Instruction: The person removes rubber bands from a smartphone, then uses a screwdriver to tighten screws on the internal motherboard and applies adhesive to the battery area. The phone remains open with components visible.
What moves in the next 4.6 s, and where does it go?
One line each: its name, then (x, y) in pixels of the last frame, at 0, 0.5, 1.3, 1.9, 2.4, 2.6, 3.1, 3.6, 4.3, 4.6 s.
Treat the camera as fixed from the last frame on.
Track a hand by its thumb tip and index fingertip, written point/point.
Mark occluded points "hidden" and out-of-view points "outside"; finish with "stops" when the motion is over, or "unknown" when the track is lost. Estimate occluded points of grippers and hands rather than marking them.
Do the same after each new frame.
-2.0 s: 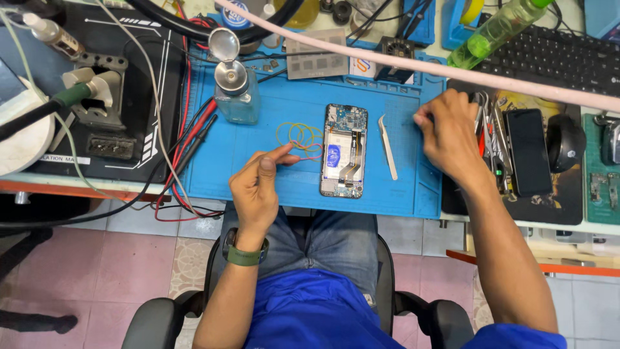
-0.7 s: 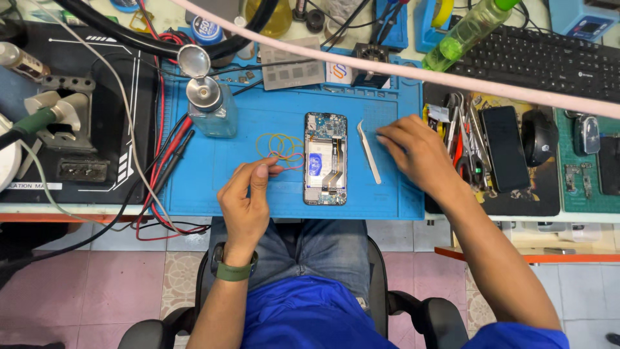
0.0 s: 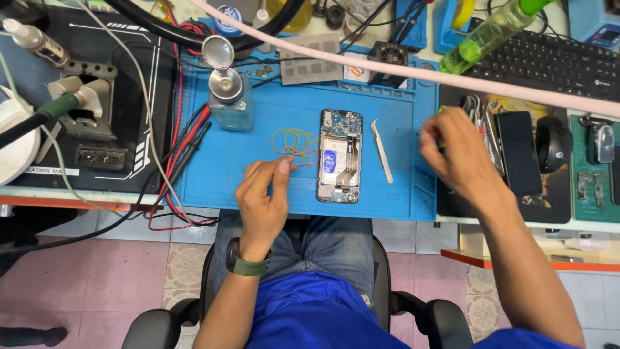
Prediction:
left hand: (285, 162)/(290, 159) (311, 178)/(312, 160) (311, 184)/(320, 160) (311, 173)/(311, 155) stops
right hand: (425, 141)/(432, 134) (450, 281)/(458, 280) (362, 205)/(362, 193) (356, 186)/(358, 182) (359, 190)/(363, 182) (366, 199)/(376, 190) (362, 201)/(366, 190) (359, 208)/(365, 195) (354, 212)/(358, 193) (353, 211)/(364, 198)

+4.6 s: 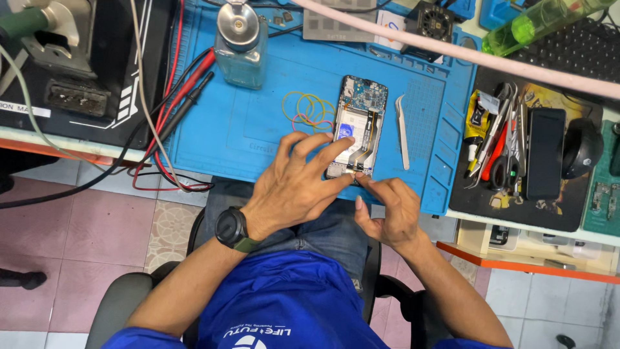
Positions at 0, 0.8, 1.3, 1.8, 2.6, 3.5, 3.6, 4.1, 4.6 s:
curved silver tweezers: (403, 133) (403, 133) (403, 133) (403, 133) (403, 133) (427, 166) (401, 199) (385, 195) (382, 195)
left hand: (339, 192)/(349, 178) (338, 199)/(343, 178) (337, 201)/(344, 180) (336, 204)/(345, 179) stops
right hand: (358, 193)/(373, 182) (392, 180)/(406, 172) (362, 195)/(357, 179) (359, 193)/(355, 179) (430, 175)/(433, 176) (412, 173)/(416, 162) (390, 199)/(396, 185) (371, 197)/(374, 188) (367, 196)/(372, 188)

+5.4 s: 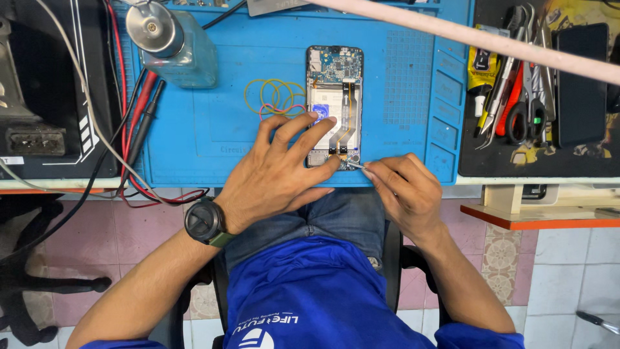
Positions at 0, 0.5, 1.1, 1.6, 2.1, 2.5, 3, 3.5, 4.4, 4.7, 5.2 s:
curved silver tweezers: (378, 172) (378, 171) (377, 173) (378, 175) (378, 175) (380, 175) (380, 174) (375, 171) (378, 174) (414, 160) (415, 134)
right hand: (366, 173)/(367, 164) (368, 174)/(370, 164) (366, 175)/(369, 164) (369, 178)/(374, 166) (370, 177)/(374, 166) (371, 176)/(374, 167) (369, 174)/(373, 166) (367, 173)/(370, 165) (370, 173)/(372, 165) (399, 158)/(406, 149) (410, 135)/(413, 124)

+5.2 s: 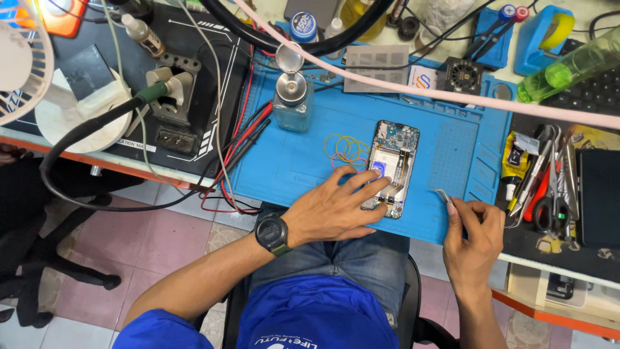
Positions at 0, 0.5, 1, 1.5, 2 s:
right hand: (448, 207)/(452, 198) (459, 190)/(464, 196) outside outside outside

